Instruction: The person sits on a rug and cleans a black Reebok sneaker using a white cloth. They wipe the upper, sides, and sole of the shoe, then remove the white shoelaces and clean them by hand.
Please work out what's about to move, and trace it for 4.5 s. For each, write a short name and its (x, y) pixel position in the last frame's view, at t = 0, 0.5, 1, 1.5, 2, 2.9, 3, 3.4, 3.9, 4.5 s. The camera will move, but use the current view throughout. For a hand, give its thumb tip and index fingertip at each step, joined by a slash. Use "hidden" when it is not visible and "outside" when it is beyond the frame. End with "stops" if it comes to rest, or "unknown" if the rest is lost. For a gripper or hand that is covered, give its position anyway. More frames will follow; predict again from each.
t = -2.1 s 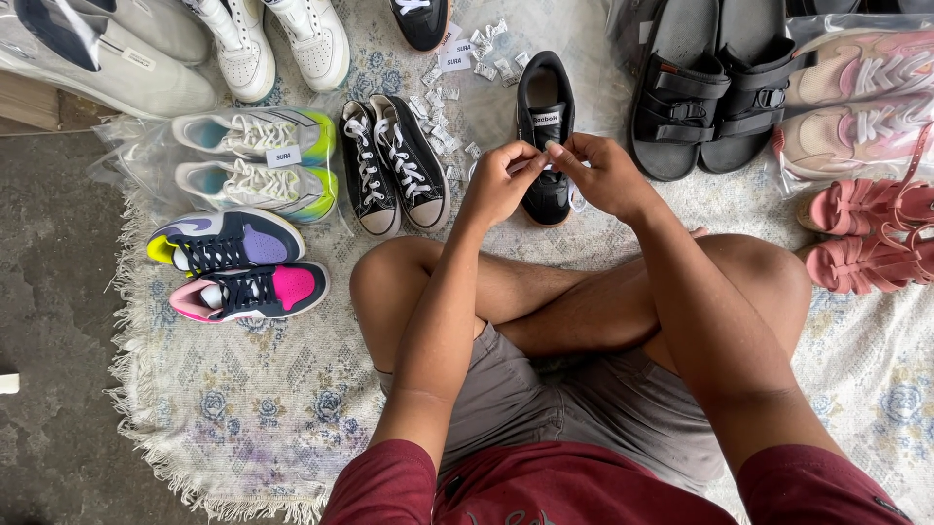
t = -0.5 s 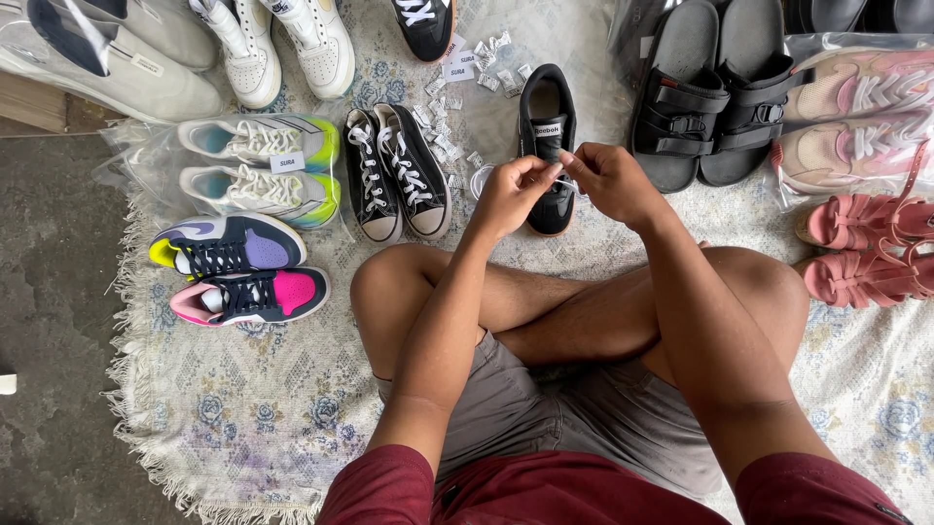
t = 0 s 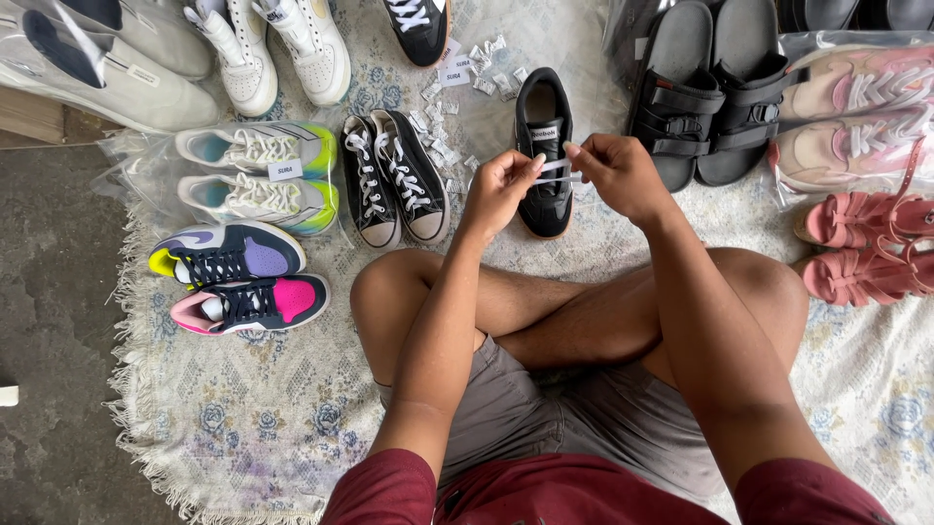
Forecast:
white shoelace: (556, 174) (555, 178) (561, 169) (523, 164) (538, 158) (567, 157) (572, 156) (572, 175) (559, 182) (581, 150)
left hand: (543, 162)/(543, 175) (541, 166)/(544, 179) (562, 166)/(564, 167) (515, 158)/(511, 175) (527, 155)/(530, 166) (534, 176)/(527, 194) (534, 175)/(526, 193) (536, 180)/(528, 200) (557, 175)/(554, 190) (527, 160)/(529, 176)
right hand: (567, 146)/(572, 171) (568, 157)/(572, 180) (563, 157)/(564, 171) (573, 150)/(573, 168) (570, 146)/(572, 164) (663, 86)/(662, 96) (682, 84)/(678, 107) (705, 76)/(709, 98) (552, 191)/(558, 190) (659, 113)/(663, 115)

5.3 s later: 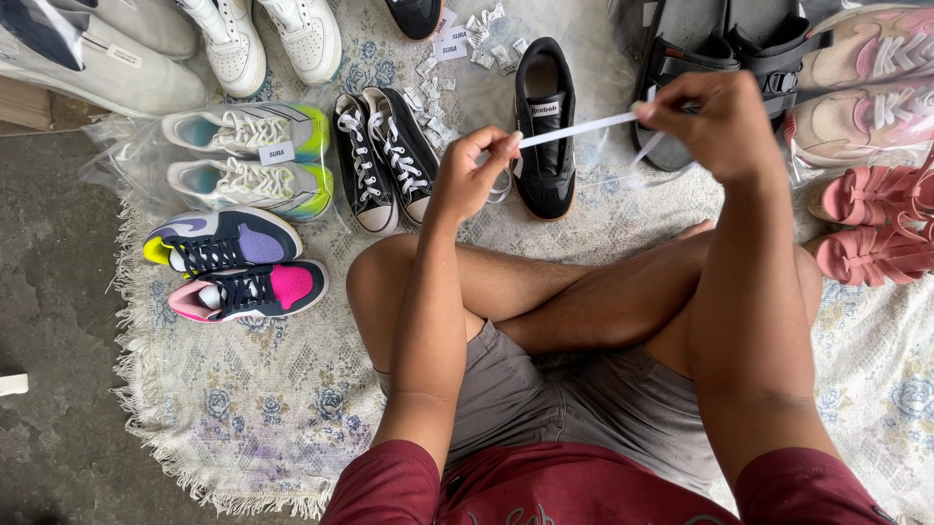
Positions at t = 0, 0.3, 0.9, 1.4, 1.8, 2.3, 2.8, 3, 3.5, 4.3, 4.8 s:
white shoelace: (579, 128) (590, 142) (580, 137) (576, 159) (587, 131) (572, 173) (599, 140) (596, 151) (583, 197) (579, 206) (592, 163)
left hand: (516, 145)/(518, 161) (535, 148)/(537, 164) (530, 148)/(528, 168) (554, 157)/(551, 167) (524, 141)/(527, 157) (561, 156)/(562, 168) (525, 135)/(527, 158) (539, 144)/(543, 164) (558, 158)/(555, 176) (558, 162)/(554, 180) (525, 147)/(524, 166)
right hand: (637, 112)/(645, 114) (626, 109)/(639, 109) (610, 133)/(614, 123) (578, 169)/(583, 165) (591, 136)/(598, 135) (569, 173)/(573, 169) (627, 118)/(636, 116) (601, 137)/(604, 139) (554, 180)/(559, 175) (549, 196)/(554, 188) (618, 142)/(627, 136)

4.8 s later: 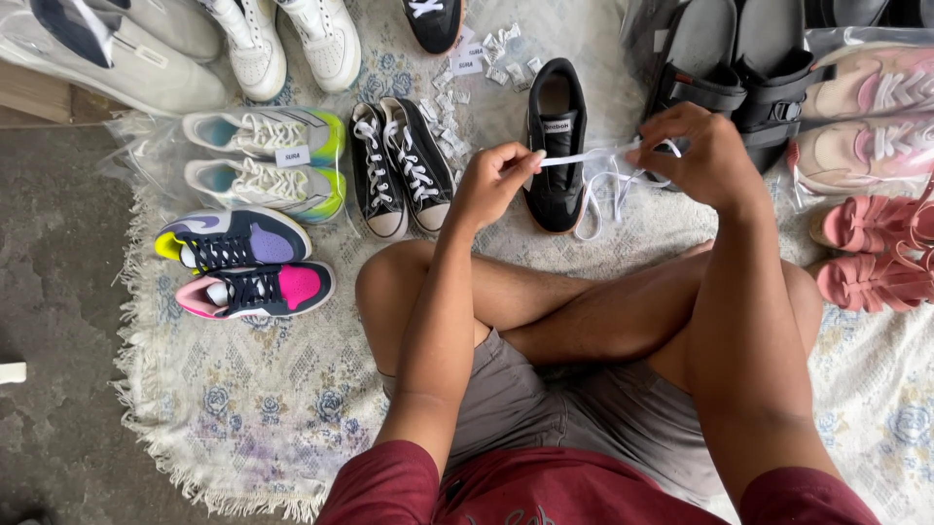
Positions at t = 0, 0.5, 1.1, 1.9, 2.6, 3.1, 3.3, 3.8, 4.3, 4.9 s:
white shoelace: (606, 178) (598, 193) (594, 201) (593, 200) (586, 185) (586, 184) (588, 185) (590, 188) (588, 191) (584, 192)
left hand: (541, 159)/(539, 177) (551, 166)/(552, 181) (563, 160)/(564, 164) (566, 161)/(565, 140) (558, 141)/(565, 140) (562, 140)/(569, 139) (562, 141)/(569, 139) (577, 157)/(576, 151) (568, 153)/(563, 145) (557, 136)/(555, 136)
right hand: (631, 159)/(640, 153) (602, 182)/(603, 174) (568, 192)/(571, 185) (564, 186)/(568, 178) (560, 161)/(568, 152) (559, 160)/(567, 152) (558, 163)/(564, 155) (562, 169)/(568, 159) (555, 165)/(560, 158) (553, 154)/(549, 159)

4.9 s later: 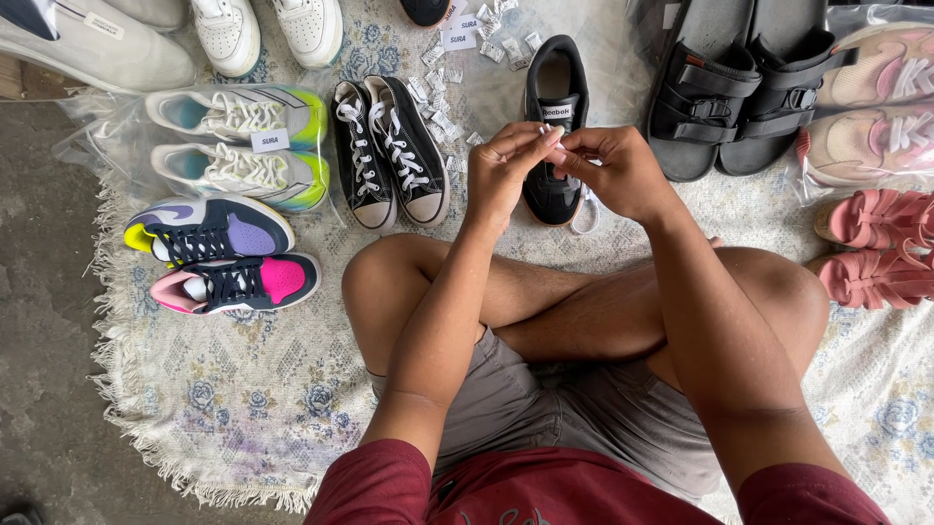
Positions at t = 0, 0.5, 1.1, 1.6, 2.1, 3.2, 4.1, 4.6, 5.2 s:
left hand: (557, 135)/(554, 135) (555, 131)/(554, 126) (543, 123)/(543, 122) (535, 117)/(540, 110) (553, 127)/(559, 116) (551, 122)/(562, 115) (539, 125)/(563, 143) (545, 121)/(558, 120) (549, 130)/(561, 131)
right hand: (551, 155)/(547, 161) (551, 150)/(547, 161) (549, 148)/(544, 163) (557, 136)/(554, 164) (554, 139)/(557, 172) (555, 137)/(557, 173) (550, 141)/(546, 157) (548, 152)/(545, 172) (536, 149)/(538, 154)

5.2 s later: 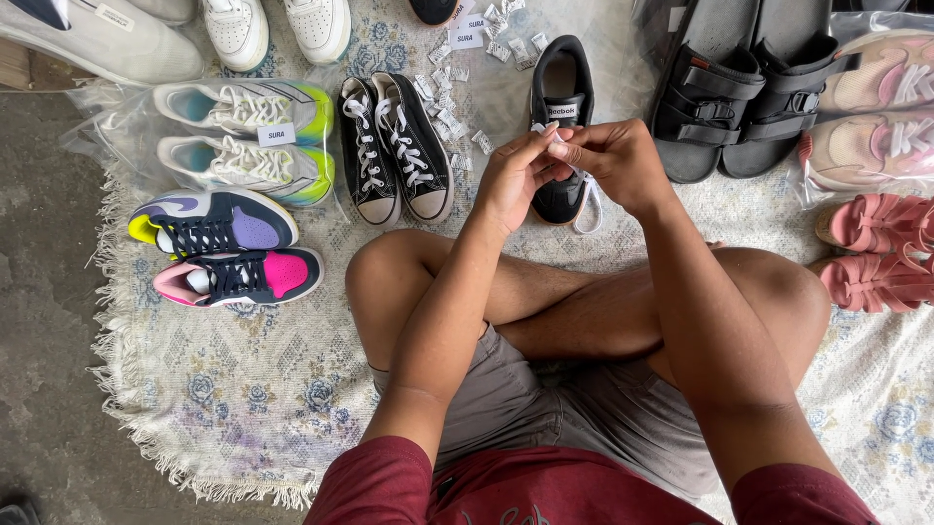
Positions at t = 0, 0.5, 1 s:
left hand: (554, 127)/(566, 128) (538, 114)/(559, 106) (542, 120)/(555, 117)
right hand: (542, 145)/(543, 151) (550, 135)/(546, 161) (555, 140)/(553, 168)

